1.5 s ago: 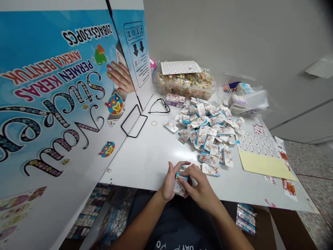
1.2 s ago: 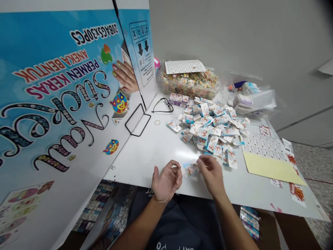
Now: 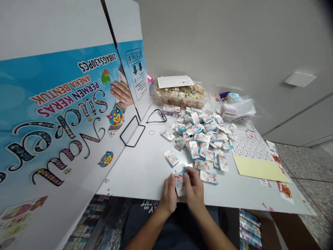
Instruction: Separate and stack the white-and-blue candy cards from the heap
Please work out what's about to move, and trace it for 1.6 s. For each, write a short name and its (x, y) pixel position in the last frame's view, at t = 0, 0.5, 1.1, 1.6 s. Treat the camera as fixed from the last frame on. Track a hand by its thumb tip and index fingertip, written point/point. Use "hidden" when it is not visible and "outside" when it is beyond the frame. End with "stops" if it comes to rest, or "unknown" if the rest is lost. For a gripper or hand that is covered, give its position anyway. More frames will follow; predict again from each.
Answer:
small white-and-blue candy box: (180, 181) (183, 174) (186, 180) (183, 184)
left hand: (172, 173)/(178, 176) (176, 172)/(182, 170) (185, 181)/(189, 176) (188, 198)/(189, 183)
right hand: (186, 174)/(184, 168) (179, 182)/(178, 168) (189, 185)/(185, 183) (187, 197)/(183, 191)

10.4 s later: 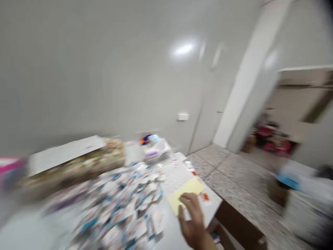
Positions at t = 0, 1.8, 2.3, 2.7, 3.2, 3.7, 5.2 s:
heap of white-and-blue candy boxes: (122, 207) (122, 207) (122, 207) (122, 207) (122, 207) (122, 207) (125, 198)

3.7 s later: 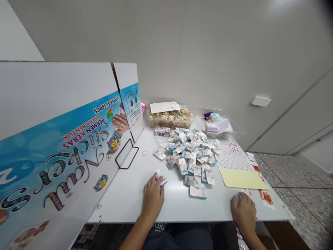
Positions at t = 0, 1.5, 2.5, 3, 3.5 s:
left hand: (162, 185)/(163, 178) (172, 149)/(170, 149) (166, 145)/(165, 145) stops
right hand: (234, 196)/(239, 192) (187, 167)/(192, 154) (210, 121)/(212, 121) (209, 122)/(211, 122) (209, 124)/(211, 124)

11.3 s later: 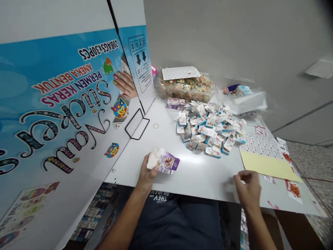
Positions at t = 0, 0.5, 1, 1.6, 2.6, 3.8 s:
stack of flat purple-and-white cartons: (163, 162) (173, 158) (169, 150) stops
thin rubber band: (243, 182) (251, 181) stops
small purple-and-white candy box: hidden hidden hidden (207, 204) (197, 216) hidden
small purple-and-white candy box: hidden hidden hidden (187, 169) (187, 169) (190, 191)
left hand: (159, 165)/(155, 152) (170, 154)/(168, 149) (155, 149)/(153, 146) (208, 215)/(212, 186) (201, 203)/(207, 210) (185, 165)/(194, 172)
right hand: (237, 175)/(242, 175) (176, 168)/(179, 154) (171, 151)/(174, 152) (204, 215)/(207, 199) (205, 215)/(203, 214) (196, 182)/(191, 180)

